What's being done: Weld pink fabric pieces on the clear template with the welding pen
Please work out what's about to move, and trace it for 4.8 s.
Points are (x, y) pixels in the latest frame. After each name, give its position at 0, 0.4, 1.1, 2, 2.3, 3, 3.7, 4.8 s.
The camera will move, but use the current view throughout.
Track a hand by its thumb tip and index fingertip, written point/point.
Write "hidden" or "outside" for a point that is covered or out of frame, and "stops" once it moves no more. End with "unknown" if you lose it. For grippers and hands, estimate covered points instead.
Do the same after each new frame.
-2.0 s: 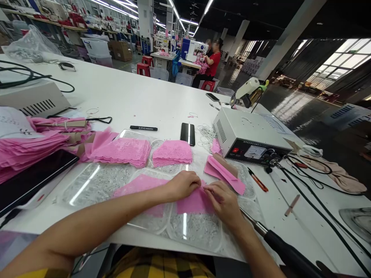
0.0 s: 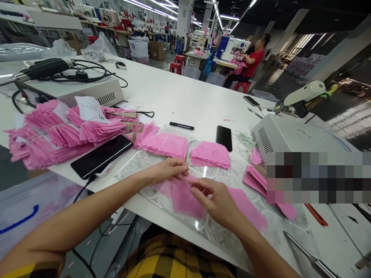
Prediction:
thin pink fabric piece: (185, 195) (188, 197) (182, 184) (183, 187) (187, 187) (176, 176) stops
thin pink fabric piece: (245, 208) (245, 208) (245, 208) (245, 208) (239, 203) (239, 203) (245, 202) (244, 202)
left hand: (189, 168)/(189, 174) (187, 196)/(194, 184) (168, 178)/(175, 184) (174, 193)/(182, 191) (194, 196)/(202, 197) (219, 193)/(224, 198) (245, 221)/(259, 220) (243, 221)/(256, 225)
right hand: (192, 189)/(186, 186) (203, 187)/(199, 184) (204, 184)/(200, 185) (209, 183)/(206, 185) (254, 191)/(247, 190) (271, 222)/(262, 213) (284, 247)/(272, 228) outside

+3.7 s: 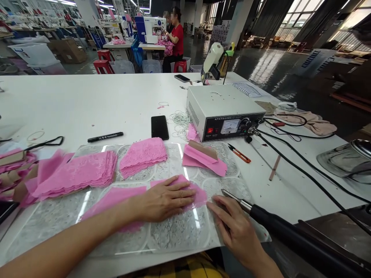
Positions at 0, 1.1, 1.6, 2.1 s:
black welding pen with metal tip: (293, 236) (293, 236) (293, 223) (276, 221)
left hand: (184, 213)/(198, 202) (182, 214)/(196, 209) (183, 216)/(197, 210) unknown
right hand: (220, 213)/(206, 204) (263, 238)/(259, 230) (313, 225)/(296, 207) (286, 220)/(272, 205)

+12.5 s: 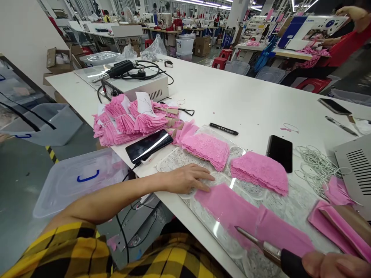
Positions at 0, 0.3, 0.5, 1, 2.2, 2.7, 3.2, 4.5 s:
black welding pen with metal tip: hidden (284, 243) (255, 222) (246, 217) (254, 208) (255, 206) (306, 213) (350, 252)
left hand: (193, 183)/(208, 194) (193, 182)/(206, 194) (194, 184)/(205, 194) (196, 187)/(204, 195) (181, 191)/(196, 195) (182, 190)/(196, 195) (179, 187)/(200, 191) (187, 188)/(205, 191)

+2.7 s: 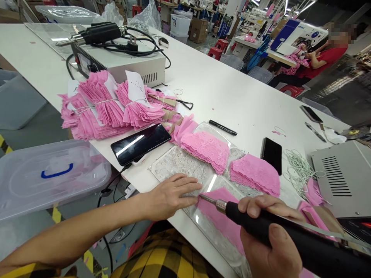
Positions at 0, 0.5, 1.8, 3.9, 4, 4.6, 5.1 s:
black welding pen with metal tip: (281, 231) (330, 237) (364, 273) hidden (345, 258) (322, 229) (317, 224)
left hand: (182, 197)/(197, 202) (178, 193)/(202, 197) (189, 195)/(209, 199) (209, 209)/(216, 202) (210, 211)/(217, 203) (200, 211)/(210, 208) (196, 210)/(209, 209)
right hand: (274, 222)/(273, 214) (312, 216)/(313, 210) outside/(370, 255) unknown

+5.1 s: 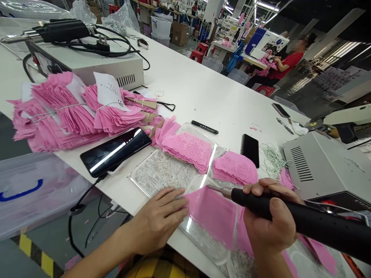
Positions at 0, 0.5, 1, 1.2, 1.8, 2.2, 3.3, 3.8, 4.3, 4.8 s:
black welding pen with metal tip: (283, 214) (283, 218) (276, 217) (274, 218) (291, 220) (315, 233) (323, 232) (354, 249) (345, 241) (362, 261)
left hand: (178, 216)/(192, 213) (176, 217)/(189, 214) (171, 219)/(186, 215) (170, 220)/(185, 216) (169, 219)/(185, 215) (169, 215)/(186, 212) stops
right hand: (270, 198)/(270, 191) (270, 202)/(271, 195) (261, 200)/(262, 199) (263, 204)/(260, 199) (279, 205)/(277, 199) (298, 213)/(296, 207) (297, 209)/(296, 208) (326, 224)/(325, 221) (312, 215)/(311, 214) (339, 240)/(336, 233)

